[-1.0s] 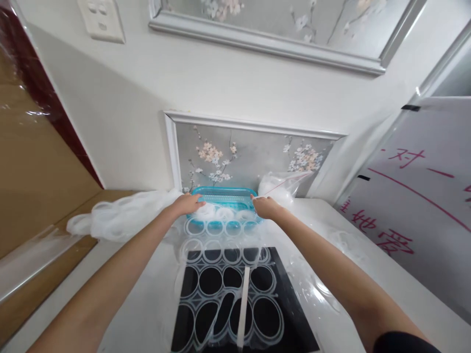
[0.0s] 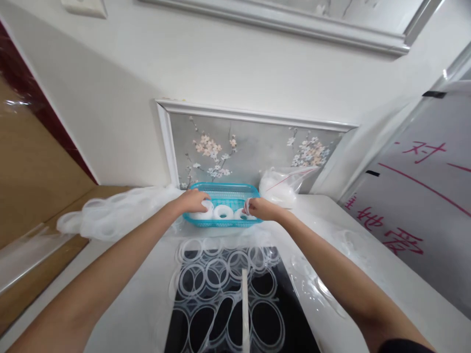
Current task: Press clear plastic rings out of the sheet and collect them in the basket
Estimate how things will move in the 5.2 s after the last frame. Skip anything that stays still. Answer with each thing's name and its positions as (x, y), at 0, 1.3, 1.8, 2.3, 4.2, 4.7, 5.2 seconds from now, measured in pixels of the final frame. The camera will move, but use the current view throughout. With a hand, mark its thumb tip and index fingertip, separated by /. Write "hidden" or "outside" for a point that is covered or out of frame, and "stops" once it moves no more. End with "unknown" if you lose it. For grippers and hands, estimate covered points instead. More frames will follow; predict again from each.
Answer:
clear plastic sheet of rings: (224, 286) (224, 286) (224, 286) (224, 286) (229, 295) (222, 293) (218, 295)
white pen-shaped craft knife: (245, 308) (245, 308) (245, 308) (245, 308) (239, 314) (234, 294) (232, 289)
left hand: (205, 209)/(210, 199) (200, 208)/(204, 210) (202, 209)/(206, 210) (203, 210)/(210, 200) unknown
right hand: (244, 211)/(247, 213) (248, 217)/(245, 221) (246, 209)/(242, 213) (259, 213)/(266, 207) (249, 301)/(243, 290) (251, 288)/(243, 272) (247, 289)/(244, 274)

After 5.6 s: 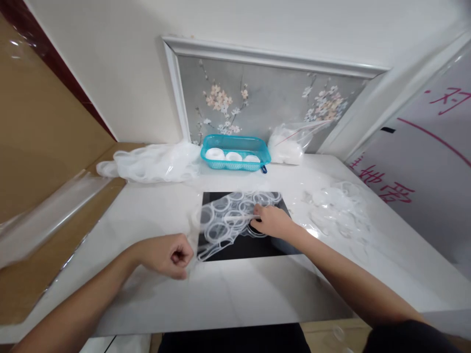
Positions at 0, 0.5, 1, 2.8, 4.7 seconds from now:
clear plastic sheet of rings: (230, 218) (235, 221) (222, 220) (232, 213) (247, 220)
white pen-shaped craft knife: (241, 218) (244, 218) (242, 219) hidden (295, 174)
left hand: (184, 277)/(173, 266) (220, 249)/(221, 245) (196, 162)/(196, 167) (282, 216)/(281, 218) (206, 179)/(202, 181)
right hand: (255, 220)/(256, 214) (262, 221)/(261, 214) (255, 216)/(251, 203) unknown

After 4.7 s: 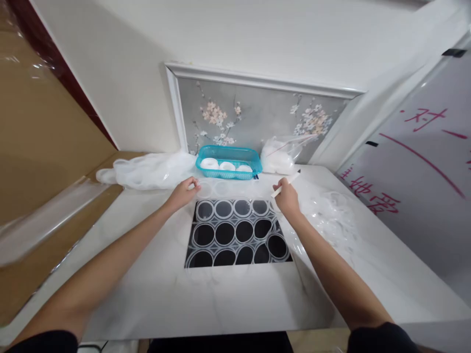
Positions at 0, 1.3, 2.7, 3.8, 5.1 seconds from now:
clear plastic sheet of rings: (235, 227) (223, 234) (228, 234) (230, 236) (235, 230)
white pen-shaped craft knife: (286, 184) (222, 207) (240, 204) (242, 211) (335, 201)
left hand: (200, 188)/(196, 189) (190, 238)/(205, 232) (220, 243)/(222, 229) (222, 244)/(224, 228) (221, 193)/(219, 197)
right hand: (274, 188)/(275, 188) (214, 207)/(219, 214) (226, 217)/(228, 221) (228, 220)/(227, 223) (301, 198)/(300, 199)

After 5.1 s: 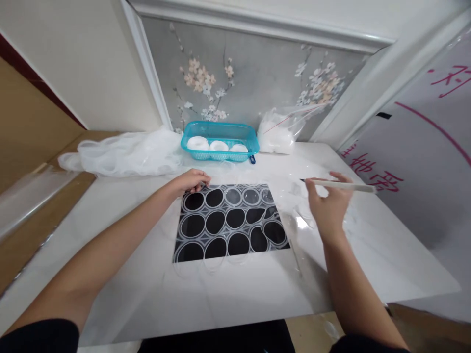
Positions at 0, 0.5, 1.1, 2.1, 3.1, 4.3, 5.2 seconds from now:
white pen-shaped craft knife: (340, 185) (276, 188) (338, 190) (257, 192) (259, 207) (292, 182) (294, 194)
left hand: (210, 179)/(208, 183) (204, 184)/(201, 187) (288, 161)/(290, 153) (236, 242)/(234, 218) (234, 246)/(232, 219) (250, 241)/(249, 216) (269, 232)/(266, 209)
right hand: (302, 182)/(299, 184) (258, 197)/(259, 204) (312, 179)/(305, 180) (240, 195)/(239, 195) (250, 189)/(242, 189) (281, 182)/(272, 180) (275, 195)/(269, 199)

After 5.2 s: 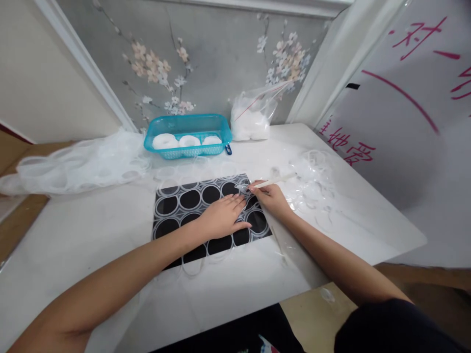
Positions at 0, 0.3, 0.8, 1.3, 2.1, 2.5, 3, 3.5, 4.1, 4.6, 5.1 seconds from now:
clear plastic sheet of rings: (210, 216) (210, 217) (210, 218) (207, 214) (205, 220) (204, 222) (201, 225) (201, 226) (201, 225) (205, 224) (205, 224)
white pen-shaped craft knife: (269, 182) (269, 183) (307, 152) (290, 175) (285, 219) (255, 208) (187, 201) (187, 208) (211, 201) (211, 196) (218, 219)
left hand: (250, 226)/(246, 202) (251, 227)/(245, 202) (256, 222)/(246, 202) (265, 220)/(258, 198) (199, 265)/(202, 249) (190, 261)/(190, 236) (186, 267)/(183, 236) (188, 265)/(184, 237) (195, 262)/(194, 231) (210, 258)/(205, 226) (210, 261)/(205, 226)
right hand: (251, 187)/(247, 191) (250, 188)/(246, 191) (287, 157)/(280, 157) (277, 176)/(271, 181) (266, 225)/(262, 228) (229, 220)/(228, 221) (167, 218)/(170, 219) (168, 225)/(168, 228) (190, 210)/(191, 213) (191, 210)/(192, 214) (196, 218)/(191, 222)

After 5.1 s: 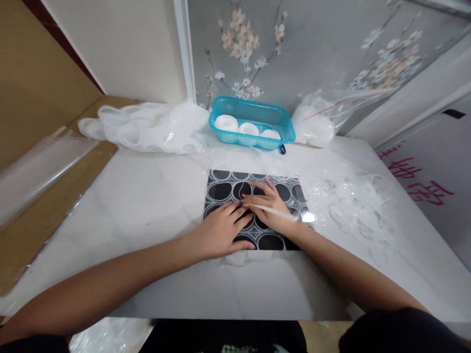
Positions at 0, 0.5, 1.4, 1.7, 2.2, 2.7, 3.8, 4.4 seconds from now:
white pen-shaped craft knife: (271, 211) (295, 195) (351, 168) (309, 193) (311, 194) (353, 179) (320, 193) (316, 200)
left hand: (256, 248)/(252, 213) (264, 242)/(259, 216) (269, 236)/(264, 210) (282, 237)/(279, 206) (278, 234)/(277, 208) (286, 224)/(283, 208) (294, 229)/(292, 207) (297, 228)/(293, 203)
right hand: (246, 203)/(240, 205) (271, 193)/(266, 193) (324, 159)/(311, 158) (286, 195)/(281, 198) (287, 195)/(281, 196) (337, 167)/(322, 167) (306, 191)/(298, 195) (298, 199)/(291, 199)

